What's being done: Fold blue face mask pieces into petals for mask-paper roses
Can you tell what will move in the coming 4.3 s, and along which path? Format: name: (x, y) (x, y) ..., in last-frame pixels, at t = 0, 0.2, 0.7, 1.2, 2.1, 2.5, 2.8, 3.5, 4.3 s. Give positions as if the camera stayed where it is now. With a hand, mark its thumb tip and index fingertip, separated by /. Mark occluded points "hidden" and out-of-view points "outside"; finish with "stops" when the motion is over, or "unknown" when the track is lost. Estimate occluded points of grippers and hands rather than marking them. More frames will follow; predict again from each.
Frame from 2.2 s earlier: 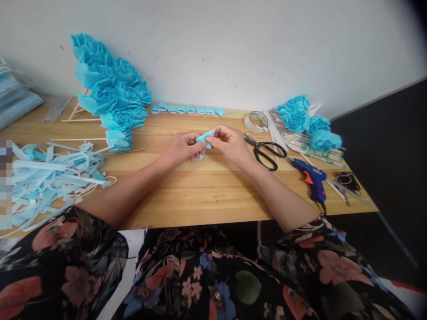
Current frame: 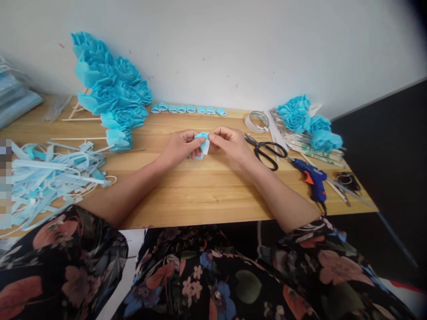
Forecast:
blue mask piece petal: (204, 142) (204, 141) (205, 137) (207, 140) (202, 129) (203, 131) (204, 133) (206, 139) (205, 141)
right hand: (206, 135)/(210, 141) (209, 133)/(211, 142) (208, 136)/(204, 136) (213, 128)/(210, 135) (206, 138)/(205, 139) (205, 138)/(209, 133) (205, 138)/(205, 127) (209, 136)/(210, 136) (209, 136)/(207, 138)

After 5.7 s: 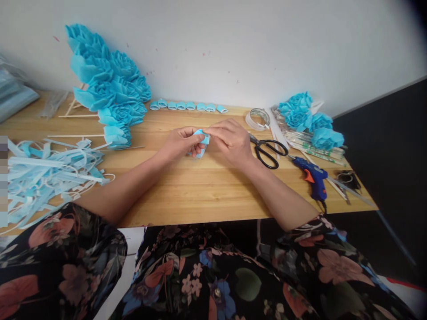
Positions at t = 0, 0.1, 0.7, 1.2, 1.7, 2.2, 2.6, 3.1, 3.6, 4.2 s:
blue mask piece petal: (202, 137) (202, 136) (203, 136) (204, 137) (204, 136) (203, 136) (204, 135) (210, 126) (208, 129) (206, 129)
left hand: (209, 136)/(203, 141) (208, 136)/(203, 140) (207, 137)/(201, 143) (202, 135)/(199, 136) (210, 135)/(201, 140) (206, 137)/(200, 141) (207, 134)/(201, 141) (205, 136)/(201, 133) (206, 139)/(202, 136) (201, 125)/(196, 131)
right hand: (211, 132)/(202, 132) (213, 127)/(205, 126) (206, 134)/(211, 140) (205, 137)/(211, 141) (205, 137)/(211, 140) (210, 126)/(211, 138) (205, 136)/(211, 140) (211, 125)/(217, 133) stops

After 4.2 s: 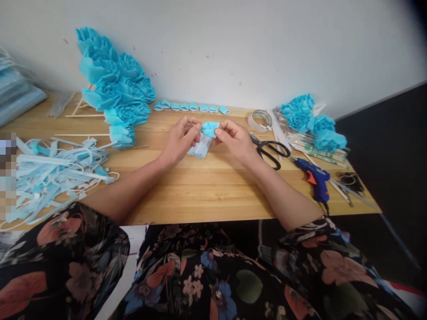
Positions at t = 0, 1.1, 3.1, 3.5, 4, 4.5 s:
left hand: (204, 126)/(199, 131) (208, 137)/(200, 140) (206, 135)/(200, 139) (207, 134)/(200, 139) stops
right hand: (213, 129)/(217, 135) (221, 125)/(219, 130) (269, 115)/(264, 117) (225, 127)/(229, 128) (208, 133)/(210, 134) (208, 133)/(210, 135)

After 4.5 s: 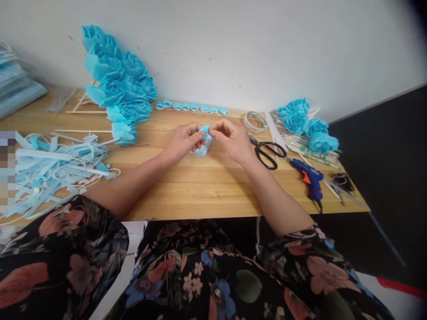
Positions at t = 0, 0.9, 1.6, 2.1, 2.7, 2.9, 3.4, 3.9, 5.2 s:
blue mask piece petal: (205, 132) (207, 131) (208, 129) (207, 131) (207, 129) (207, 129) (206, 128) (206, 128) (211, 147)
left hand: (207, 134)/(204, 138) (209, 138)/(204, 140) (208, 135)/(204, 140) (210, 135)/(205, 137) (209, 134)/(201, 137) (208, 134)/(201, 137) (207, 133)/(201, 135) (207, 133)/(201, 135) (217, 137)/(217, 144)
right hand: (209, 132)/(211, 134) (211, 133)/(209, 117) (212, 132)/(210, 118) (209, 134)/(208, 121) (276, 123)/(269, 122) (269, 127)/(265, 125) (271, 126)/(264, 125) (268, 124)/(262, 126) (219, 136)/(218, 122)

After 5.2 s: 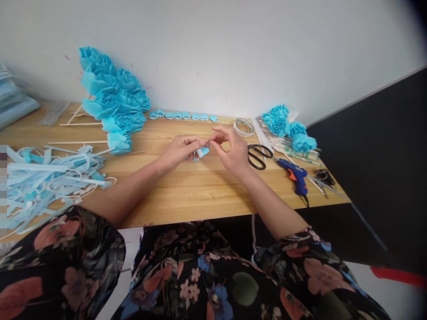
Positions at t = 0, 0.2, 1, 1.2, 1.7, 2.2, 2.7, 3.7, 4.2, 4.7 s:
blue mask piece petal: (203, 151) (201, 149) (192, 143) (194, 145) (196, 141) (200, 138) (199, 139) (199, 140) (199, 140) (197, 137)
small white tape piece: (207, 141) (206, 140) (202, 134) (202, 136) (210, 128) (210, 120) (211, 121) hidden hidden hidden
left hand: (208, 142)/(209, 149) (207, 140)/(206, 148) (197, 134)/(195, 140) (203, 136)/(198, 142) (200, 136)/(199, 139) (203, 142)/(202, 125) (201, 143)/(197, 148) (202, 144)/(196, 151) (204, 145)/(197, 150) (201, 141)/(194, 146)
right hand: (210, 141)/(209, 129) (210, 142)/(204, 133) (220, 133)/(217, 123) (211, 134)/(210, 136) (211, 124)/(213, 130) (203, 136)/(206, 121) (206, 136)/(208, 126) (204, 142)/(206, 144) (204, 142)/(206, 145) (207, 135)/(208, 124)

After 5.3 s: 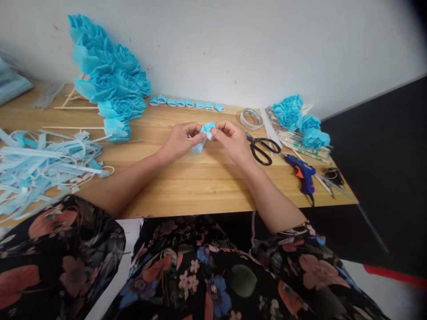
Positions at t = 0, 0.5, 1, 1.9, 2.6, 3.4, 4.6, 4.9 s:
blue mask piece petal: (208, 130) (207, 124) (205, 118) (196, 104) (203, 101) stops
white tape roll: (252, 117) (252, 117) (252, 117) (252, 117) (252, 117) (247, 113) (229, 136) (237, 124)
left hand: (208, 137)/(202, 140) (206, 131)/(200, 136) (201, 128)/(198, 135) (191, 122)/(190, 131) (190, 117)/(191, 126) (224, 117)/(229, 111) (227, 133)/(225, 141) (228, 125)/(221, 139)
right hand: (209, 129)/(213, 134) (207, 133)/(207, 118) (208, 134)/(206, 122) (208, 120)/(198, 115) (245, 140)/(236, 136) (263, 109)/(254, 118) (238, 125)/(231, 132) (261, 109)/(242, 126)

